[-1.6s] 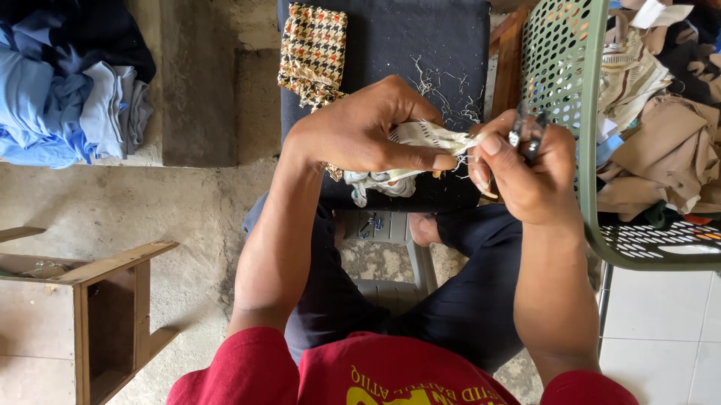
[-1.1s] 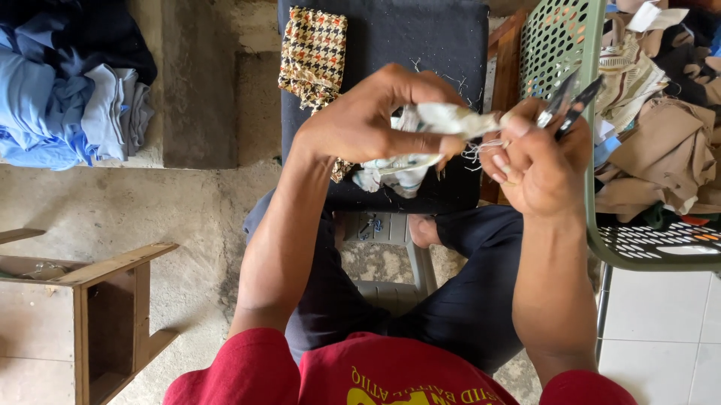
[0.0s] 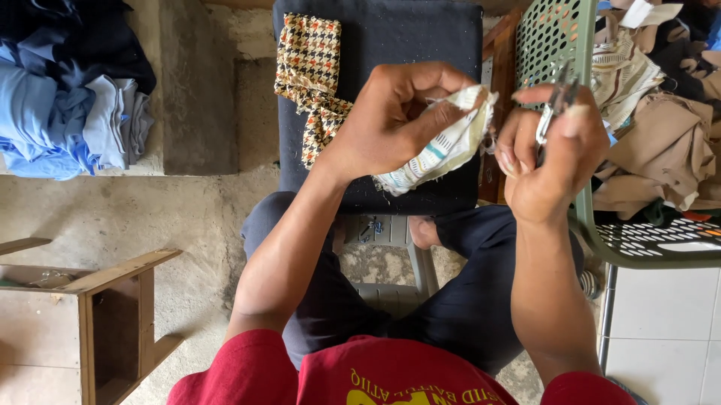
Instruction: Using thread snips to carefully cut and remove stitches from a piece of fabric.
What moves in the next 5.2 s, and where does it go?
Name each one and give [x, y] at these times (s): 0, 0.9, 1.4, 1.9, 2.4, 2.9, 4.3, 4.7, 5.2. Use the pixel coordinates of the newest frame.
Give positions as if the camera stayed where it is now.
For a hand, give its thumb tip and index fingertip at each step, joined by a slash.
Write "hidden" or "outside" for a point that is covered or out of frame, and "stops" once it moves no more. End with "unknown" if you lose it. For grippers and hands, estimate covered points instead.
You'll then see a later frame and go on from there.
white striped fabric piece: [442, 144] [442, 132] [436, 134] [414, 132] [415, 142] [398, 140] [401, 141] [416, 143] [419, 131]
black thread snips: [554, 108] [498, 114] [540, 110] [673, 65] [535, 110] [602, 81] [612, 75] [529, 109] [563, 130]
left hand: [467, 106]/[481, 102] [463, 91]/[478, 80] [466, 82]/[478, 88] [441, 69]/[453, 80] [464, 89]/[466, 113] [438, 70]/[456, 78] [442, 79]/[446, 94] [464, 96]/[457, 127] [444, 67]/[418, 93]
right hand: [574, 117]/[522, 108] [522, 106]/[496, 168] [586, 115]/[497, 126] [626, 64]/[600, 113] [443, 136]/[497, 153] [510, 91]/[550, 123] [536, 79]/[568, 117] [431, 146]/[490, 148] [461, 117]/[508, 150]

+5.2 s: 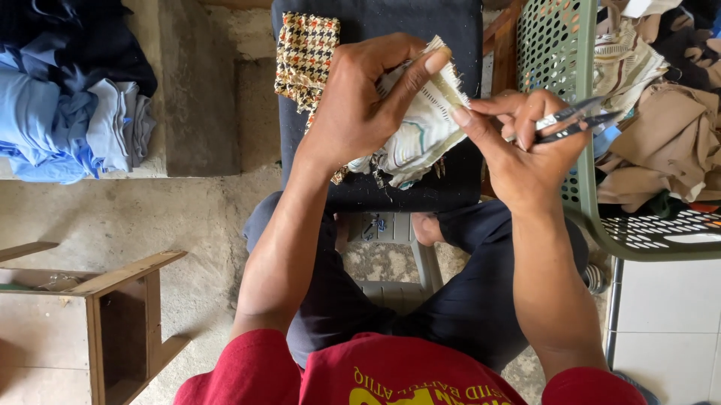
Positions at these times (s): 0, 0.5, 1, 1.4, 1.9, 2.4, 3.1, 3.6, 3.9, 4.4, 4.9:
white striped fabric piece: [419, 126] [432, 136] [434, 127] [430, 139] [424, 139] [422, 137] [427, 132] [425, 131] [425, 134] [427, 143] [423, 147]
black thread snips: [566, 121] [578, 118] [592, 121] [603, 122] [601, 123] [578, 126] [582, 121] [567, 123] [574, 116] [585, 111] [547, 109]
left hand: [444, 60]/[418, 88] [465, 101]/[481, 84] [461, 78]/[461, 78] [471, 102]/[459, 111] [465, 130]/[476, 75] [450, 123]/[482, 81] [460, 138]/[482, 82] [458, 141]/[487, 68] [456, 151]/[484, 74] [449, 160]/[488, 87] [447, 162]/[494, 77]
right hand: [462, 111]/[510, 144] [468, 125]/[519, 144] [474, 120]/[528, 144] [486, 113]/[533, 145] [496, 113]/[536, 143] [470, 122]/[518, 149] [488, 110]/[526, 146] [470, 134]/[524, 158] [468, 132]/[526, 150] [486, 123]/[538, 146] [455, 145]/[515, 153]

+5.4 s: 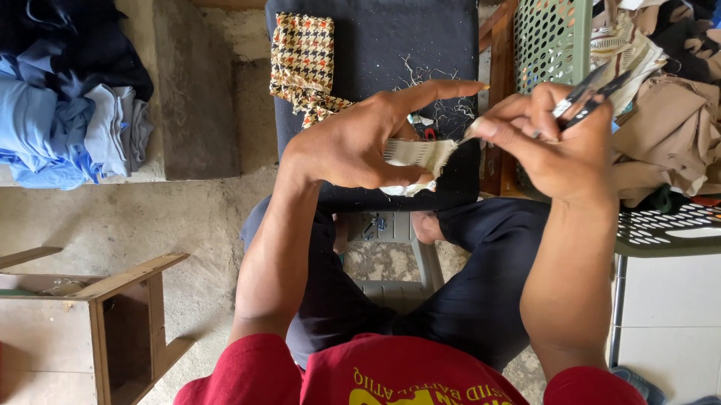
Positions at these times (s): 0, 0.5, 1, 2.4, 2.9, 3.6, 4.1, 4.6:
white striped fabric piece: [417, 155] [419, 138] [413, 134] [416, 132] [410, 147] [397, 149] [423, 144] [405, 111]
black thread snips: [586, 98] [598, 71] [563, 115] [537, 116] [543, 117] [666, 59] [537, 96] [595, 120]
left hand: [430, 175]/[484, 91] [446, 150]/[477, 59] [444, 149]/[473, 53] [450, 119]/[467, 39] [422, 115]/[460, 53] [435, 102]/[453, 50] [480, 96]/[505, 48] outside/[414, 10]
right hand: [480, 123]/[537, 143] [526, 81]/[569, 112] [454, 142]/[517, 151] [445, 158]/[499, 153] [440, 137]/[499, 148] [592, 43]/[610, 78] [452, 146]/[500, 144] [483, 140]/[537, 165]

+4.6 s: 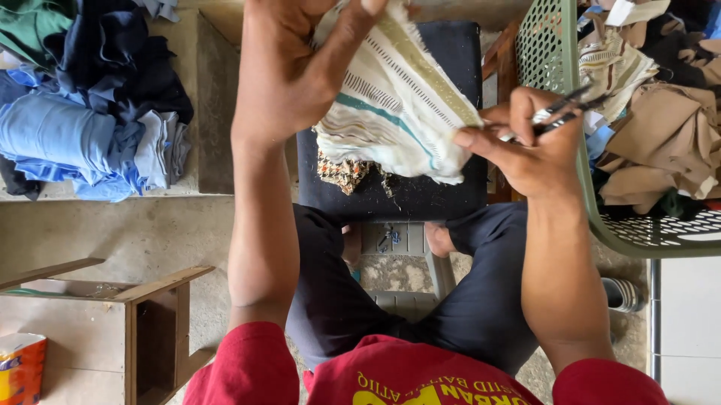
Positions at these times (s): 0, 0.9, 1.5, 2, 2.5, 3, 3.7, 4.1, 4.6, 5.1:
white striped fabric piece: [394, 107] [433, 164] [426, 152] [404, 149] [406, 159] [390, 168] [391, 155] [391, 154] [402, 157] [415, 168]
black thread snips: [563, 111] [546, 128] [567, 117] [639, 100] [554, 107] [598, 74] [502, 118] [493, 113] [530, 126] [563, 123]
left hand: outside/[393, 24] [441, 142]/[455, 125] [435, 128]/[441, 121] [432, 131]/[437, 123] [433, 140]/[441, 130] [418, 134]/[434, 124] [416, 126]/[418, 118] [421, 128]/[421, 121] [406, 101]/[424, 88] [434, 156]/[442, 148]
right hand: [468, 134]/[518, 155] [455, 136]/[514, 156] [469, 121]/[523, 145] [567, 57]/[582, 89] [460, 128]/[509, 142] [533, 79]/[551, 97] [428, 172]/[482, 160] [414, 155]/[471, 151] [443, 147]/[498, 157] [462, 146]/[517, 155]

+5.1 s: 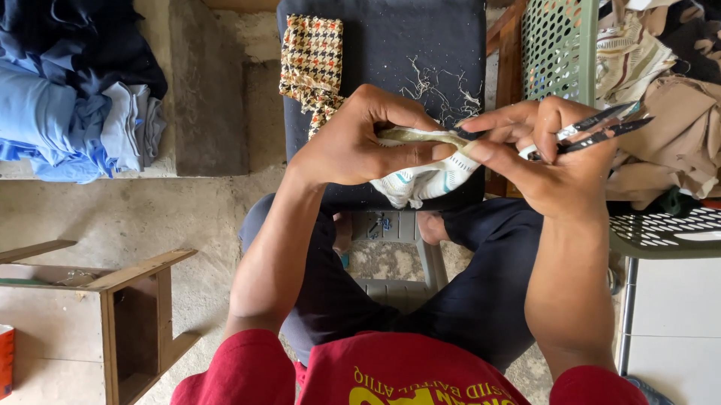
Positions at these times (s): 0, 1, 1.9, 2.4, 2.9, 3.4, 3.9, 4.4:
white striped fabric piece: [424, 169] [395, 152] [414, 152] [423, 152] [421, 155] [396, 152] [393, 149] [394, 155]
black thread snips: [595, 127] [491, 148] [525, 138] [528, 143] [525, 149] [498, 143] [487, 158] [493, 171]
left hand: [446, 158]/[456, 148] [434, 144]/[444, 139] [422, 145]/[424, 143] [435, 121]/[447, 115] [436, 155]/[442, 142] [436, 159]/[441, 150] [434, 155]/[441, 144] [432, 161]/[442, 156]
right hand: [476, 146]/[539, 160] [505, 147]/[495, 176] [455, 148]/[478, 133] [460, 146]/[505, 162] [460, 158]/[481, 140] [501, 157]/[487, 130] [471, 161]/[466, 131] [472, 169]/[465, 147]

